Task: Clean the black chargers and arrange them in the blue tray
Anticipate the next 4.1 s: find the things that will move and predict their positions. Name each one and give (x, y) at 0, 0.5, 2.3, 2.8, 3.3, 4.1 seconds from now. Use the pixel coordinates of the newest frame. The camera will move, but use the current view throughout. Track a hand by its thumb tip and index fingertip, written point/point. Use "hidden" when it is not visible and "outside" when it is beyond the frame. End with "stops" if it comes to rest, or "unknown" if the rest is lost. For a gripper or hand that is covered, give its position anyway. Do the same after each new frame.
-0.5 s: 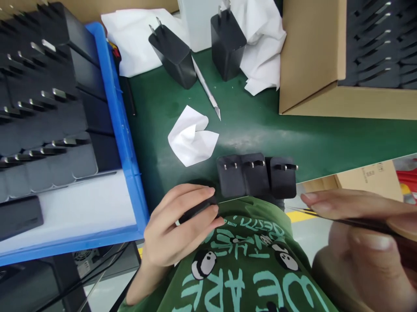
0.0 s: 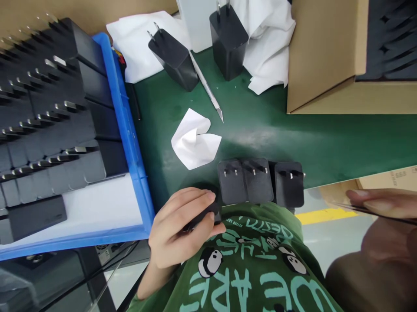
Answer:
black tweezers: hidden (325, 147) (299, 121) stops
black charger: (203, 212) (201, 211) outside outside outside outside

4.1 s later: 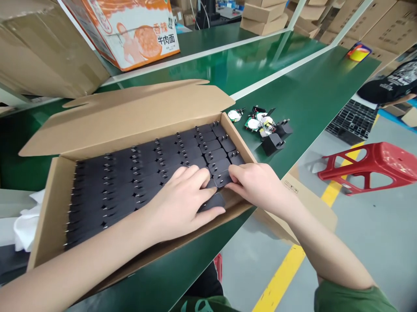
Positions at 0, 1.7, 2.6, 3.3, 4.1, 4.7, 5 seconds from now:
right hand: (231, 182)/(240, 183) outside outside outside outside outside unknown

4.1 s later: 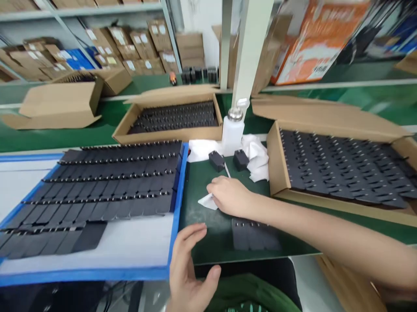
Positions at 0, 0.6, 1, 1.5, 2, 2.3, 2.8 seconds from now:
white wiping cloth: (208, 201) (237, 110) (254, 112) (260, 235) (272, 235) (271, 235) (274, 215)
black charger: (271, 236) (271, 236) (271, 236) (269, 225) (268, 222) (268, 221) (267, 227)
black charger: (256, 235) (256, 235) (256, 235) (253, 226) (256, 230) (255, 229) (254, 223)
left hand: (212, 260)/(203, 233) (236, 134)/(231, 123) (234, 139)/(227, 121) (249, 237)/(254, 214) (253, 237)/(253, 214) (251, 236)/(253, 215) (273, 265)/(285, 256)
right hand: (217, 193)/(216, 194) (229, 125)/(230, 114) (263, 118)/(255, 118) (268, 260)/(258, 236) (271, 256)/(259, 235) (270, 260)/(257, 239) (289, 215)/(275, 205)

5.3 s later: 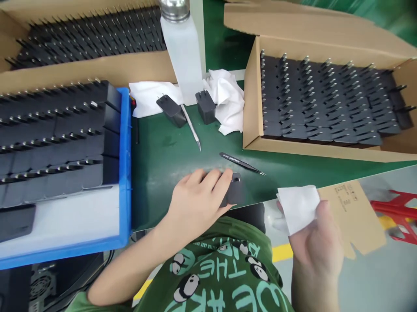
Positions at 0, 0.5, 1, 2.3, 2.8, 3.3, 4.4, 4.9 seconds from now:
white wiping cloth: (299, 207) (185, 186) (185, 221) (223, 161) stops
black charger: (233, 188) (163, 180) (145, 204) outside outside outside hidden hidden
black charger: (215, 184) (170, 211) (157, 219) (344, 136) outside outside outside outside
black charger: hidden (183, 225) (167, 231) (297, 162) (376, 174) (393, 194) (314, 184) (265, 157)
left hand: (230, 198)/(229, 174) (155, 175)/(201, 182) (128, 190)/(182, 198) (346, 124)/(339, 117) outside/(405, 143) outside/(413, 170) outside/(368, 155) unknown
right hand: (322, 199)/(305, 195) (208, 227)/(172, 239) (180, 298)/(156, 277) outside outside outside outside (416, 138)/outside

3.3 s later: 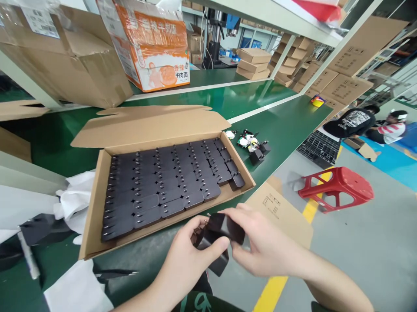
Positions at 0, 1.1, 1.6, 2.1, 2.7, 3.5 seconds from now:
black charger: (227, 227) (229, 182) (230, 184) (240, 179) stops
black charger: (214, 254) (157, 280) outside hidden hidden hidden
left hand: (225, 236)/(217, 227) (181, 256)/(171, 242) unknown
right hand: (235, 245)/(219, 230) (236, 190)/(238, 180) (231, 187)/(234, 173) (247, 181)/(240, 178) (240, 195)/(236, 186) (241, 196)/(237, 184)

